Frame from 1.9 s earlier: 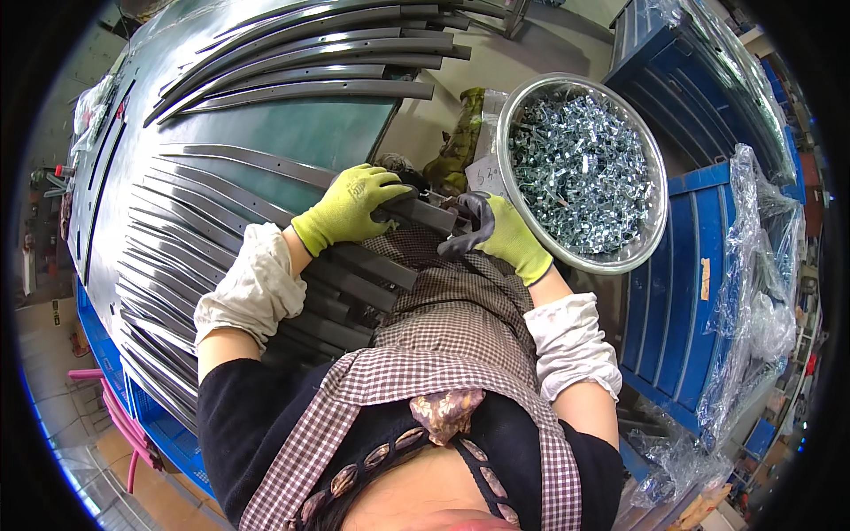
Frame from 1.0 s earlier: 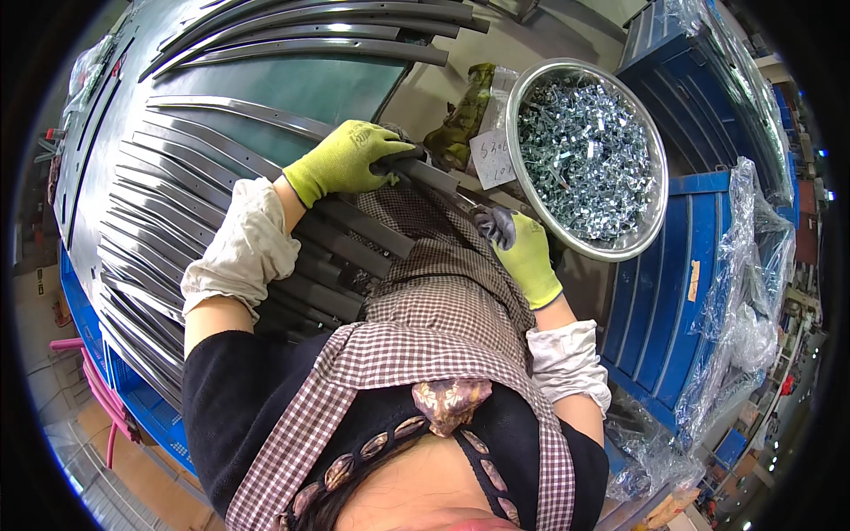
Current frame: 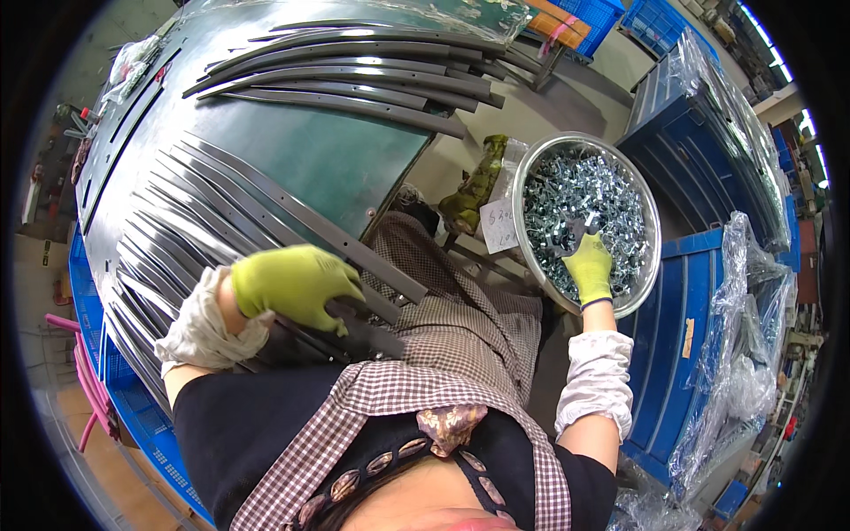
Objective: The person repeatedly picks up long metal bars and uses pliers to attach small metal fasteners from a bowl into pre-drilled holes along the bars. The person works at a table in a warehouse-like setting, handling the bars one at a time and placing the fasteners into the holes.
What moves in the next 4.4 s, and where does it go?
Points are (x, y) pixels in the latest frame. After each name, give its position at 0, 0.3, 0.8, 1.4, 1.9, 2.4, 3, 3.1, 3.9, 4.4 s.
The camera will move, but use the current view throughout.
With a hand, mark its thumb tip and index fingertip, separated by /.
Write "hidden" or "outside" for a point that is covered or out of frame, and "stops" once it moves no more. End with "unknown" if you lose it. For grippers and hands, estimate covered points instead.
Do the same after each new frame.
pliers: (576, 231) (568, 239) (560, 239) (560, 239) (574, 233) (479, 275) (464, 264) (464, 262) (467, 237) (478, 270)
long curved dark metal bar: (339, 104) (326, 104) (323, 147) (318, 160) (323, 172) (331, 173) stops
small silver metal fastener: hidden hidden hidden hidden hidden (461, 296) (450, 275) (450, 273) hidden hidden
left hand: (342, 314)/(369, 289) (371, 131)/(380, 100) (370, 182)/(390, 156) (376, 201)/(393, 164) (376, 216)/(404, 183) (415, 310)/(442, 285) (420, 287)/(442, 280) (420, 285)/(441, 279) (405, 244)/(429, 216) (405, 240)/(429, 212)
right hand: (557, 247)/(578, 226) (565, 241)/(571, 245) (555, 246)/(564, 244) (557, 244)/(565, 243) (561, 255)/(555, 245) (460, 295)/(451, 283) (455, 296)/(454, 270) (456, 295)/(454, 269) (455, 255)/(452, 242) (479, 281)/(483, 274)

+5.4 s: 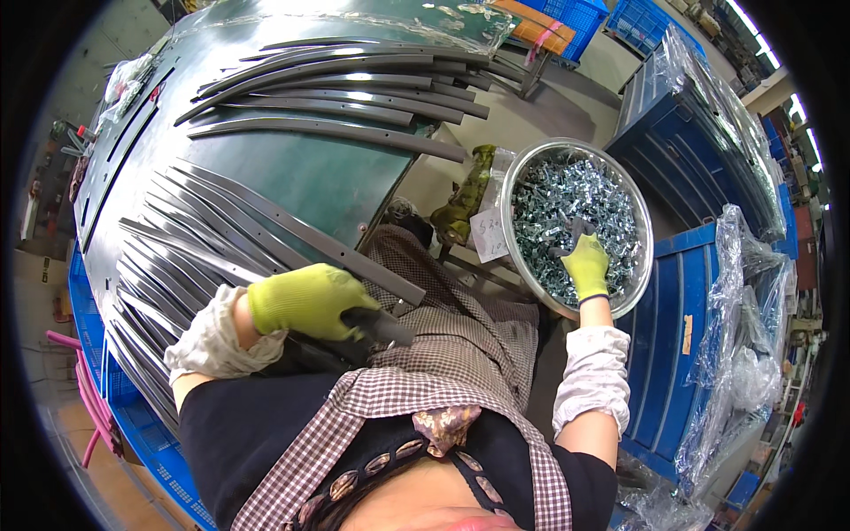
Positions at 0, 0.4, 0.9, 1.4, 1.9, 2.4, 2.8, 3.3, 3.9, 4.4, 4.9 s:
pliers: (579, 230) (580, 232) (554, 252) (466, 289) (456, 282) (477, 260) (467, 252) (481, 278) (477, 279) (469, 269) (562, 251)
long curved dark metal bar: (325, 129) (322, 128) (322, 169) (326, 188) (326, 188) (326, 186) (323, 190) (323, 188) (321, 189) (321, 190) (305, 223)
small silver metal fastener: hidden hidden hidden (461, 286) (450, 282) (464, 244) hidden hidden hidden hidden (451, 276)
left hand: (350, 337)/(374, 309) (389, 159)/(395, 126) (375, 215)/(395, 188) (416, 312)/(433, 298) (418, 307)/(439, 301) (400, 248)/(428, 213) (400, 258)/(423, 231) (402, 254)/(423, 225) (405, 252)/(423, 225) (404, 250)/(421, 224) (413, 271)/(433, 242)
right hand: (561, 249)/(581, 222) (574, 236)/(580, 236) (542, 261)/(537, 260) (456, 310)/(451, 306) (437, 322)/(445, 287) (464, 282)/(468, 262) (455, 273)/(453, 259) (486, 290)/(487, 282) (480, 295)/(479, 289) (469, 281)/(478, 284) (550, 255)/(559, 244)

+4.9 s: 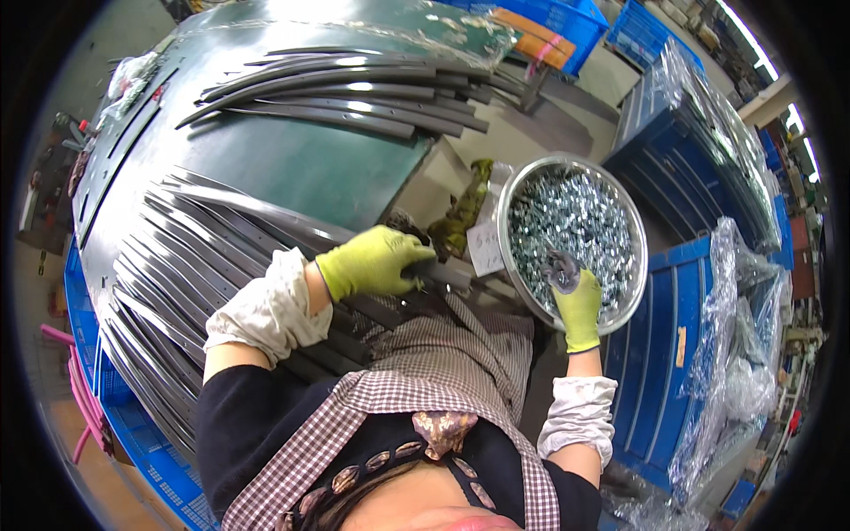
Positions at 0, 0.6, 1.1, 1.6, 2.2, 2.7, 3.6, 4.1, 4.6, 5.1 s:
pliers: (558, 265) (578, 240) (577, 246) (578, 254) (606, 250) (458, 289) (470, 286) (467, 283) (471, 267) (470, 275)
long curved dark metal bar: (323, 117) (312, 116) (318, 155) (326, 169) (330, 172) (337, 176) (337, 176) (337, 176) (336, 180) (340, 187)
small silver metal fastener: hidden hidden hidden hidden (591, 258) (451, 275) (453, 284) (451, 278) hidden hidden
left hand: (411, 282)/(431, 254) (357, 136)/(354, 110) (372, 198)/(385, 170) (394, 217)/(414, 191) (389, 222)/(413, 196) (425, 310)/(443, 282) (431, 308)/(438, 287) (413, 283)/(443, 261) (401, 247)/(424, 220) (404, 263)/(430, 241)
right hand: (545, 270)/(555, 259) (579, 246)/(582, 244) (571, 252)/(579, 244) (569, 257)/(582, 249) (593, 255)/(594, 252) (456, 307)/(454, 284) (450, 309)/(451, 285) (453, 306)/(458, 276) (461, 281)/(463, 260) (456, 285)/(455, 273)

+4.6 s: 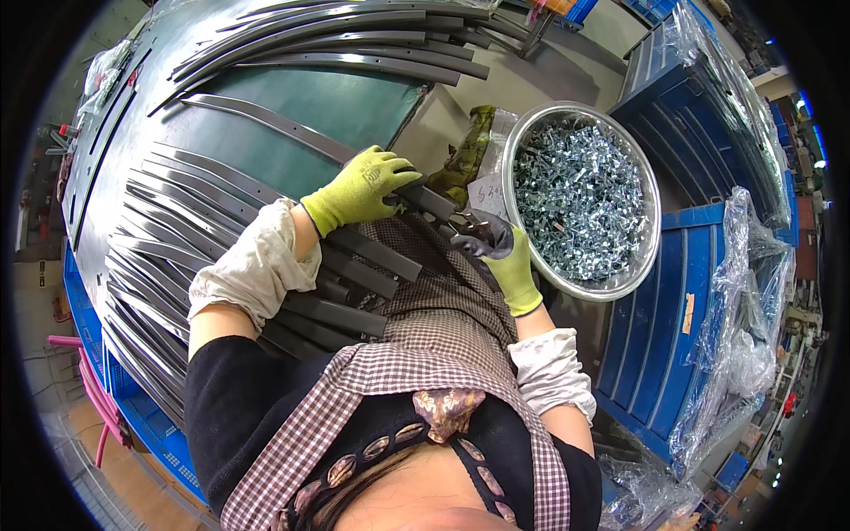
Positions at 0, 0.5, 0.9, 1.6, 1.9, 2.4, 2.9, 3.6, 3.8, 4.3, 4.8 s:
pliers: (473, 226) (471, 233) (476, 251) (479, 254) (521, 258) (592, 206) (591, 212) (609, 191) (596, 210) (574, 235) (560, 248)
long curved dark metal bar: (316, 139) (320, 148) (320, 147) (312, 146) (284, 178) (245, 243) hidden hidden hidden hidden hidden
long curved dark metal bar: hidden hidden hidden hidden (341, 60) (341, 60) (341, 60) (267, 106) (264, 134) (266, 119) (304, 158)
long curved dark metal bar: hidden hidden hidden hidden (287, 36) (287, 36) (299, 37) (329, 106) (329, 135) (324, 101) (333, 104)
small silver metal fastener: hidden hidden hidden hidden hidden hidden hidden hidden hidden (541, 260) (522, 276)
left hand: (395, 206)/(419, 175) (399, 224)/(426, 198) (400, 216)/(426, 189) (399, 217)/(424, 191) (416, 220)/(434, 184) (298, 282)/(329, 245) (374, 31)/(355, 7) (364, 126)/(361, 83) (364, 167)/(366, 117) (359, 133)/(365, 89) (381, 193)/(402, 172)
right hand: (462, 242)/(464, 218) (457, 244)/(455, 231) (482, 267)/(482, 251) (482, 261)/(488, 253) (516, 267)/(520, 254) (565, 219)/(589, 202) (585, 215)/(591, 217) (598, 204)/(597, 191) (582, 225)/(584, 208) (553, 242)/(554, 232) (533, 261)/(533, 251)

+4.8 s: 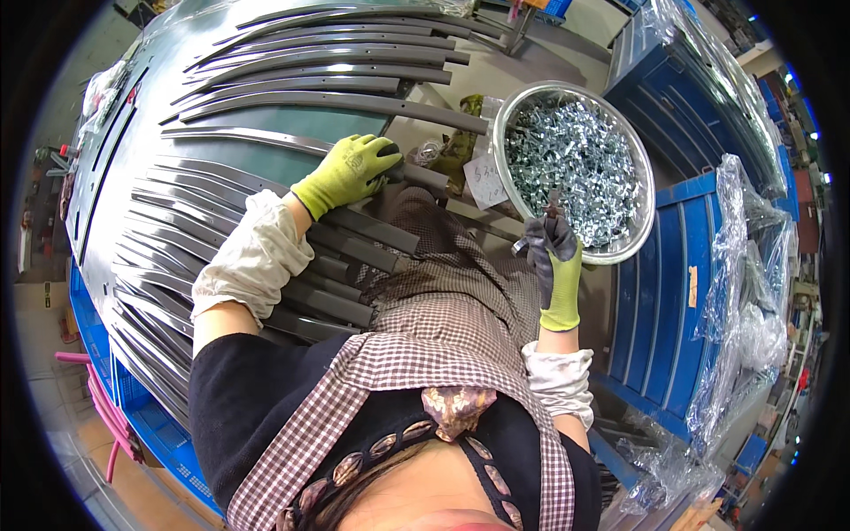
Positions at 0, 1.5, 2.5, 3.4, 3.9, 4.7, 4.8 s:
pliers: (554, 215) (480, 208) (462, 203) (472, 223) (562, 204) (581, 201) (583, 199)
small silver metal fastener: (519, 246) (477, 198) hidden hidden (437, 211) hidden hidden
left hand: (378, 179)/(396, 157) (390, 192)/(415, 151) (395, 214)/(415, 183) (398, 206)/(414, 175) (395, 209)/(412, 176) (401, 140)/(415, 112) (402, 144)/(416, 116)
right hand: (528, 230)/(527, 221) (455, 228)/(462, 207) (451, 219)/(454, 210) (480, 231)/(481, 228) (547, 210)/(559, 208) (576, 206)/(581, 205) (578, 206)/(583, 205)

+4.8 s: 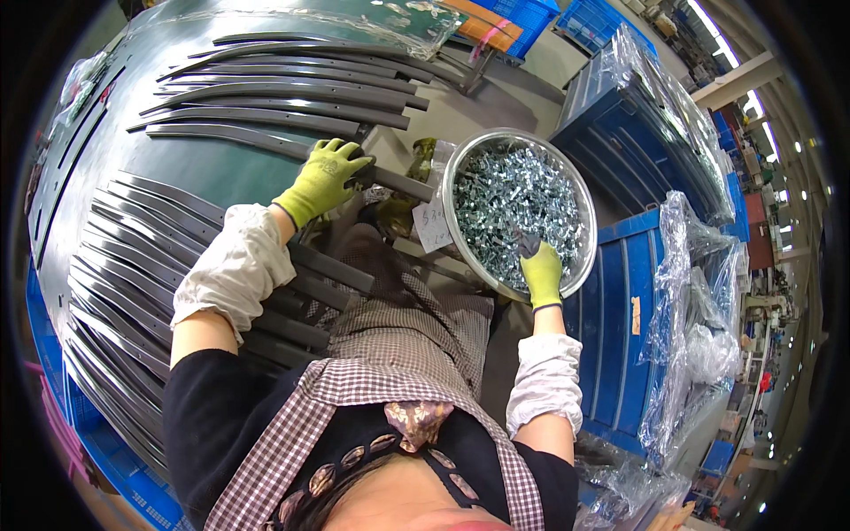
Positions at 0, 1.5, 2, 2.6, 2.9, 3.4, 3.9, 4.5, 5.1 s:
pliers: (526, 240) (423, 269) (418, 269) (420, 252) (417, 249) (431, 282) (416, 271) (514, 232) (523, 191)
long curved dark metal bar: (292, 147) (279, 177) (279, 177) (279, 182) (282, 186) (281, 188) (275, 185) (246, 243) hidden
left hand: (355, 185)/(370, 158) (378, 292)/(406, 269) (386, 289)/(409, 274) (348, 250)/(371, 220) (347, 259)/(370, 230) (351, 254)/(371, 222) (352, 252)/(370, 223) (329, 295)/(345, 262) (299, 138)/(302, 105)
right hand: (521, 246)/(526, 246) (411, 288)/(402, 280) (407, 287)/(402, 287) (402, 272)/(417, 251) (405, 275)/(404, 263) (440, 292)/(437, 280) (422, 280)/(428, 274) (501, 241)/(510, 230) (515, 198)/(525, 191)

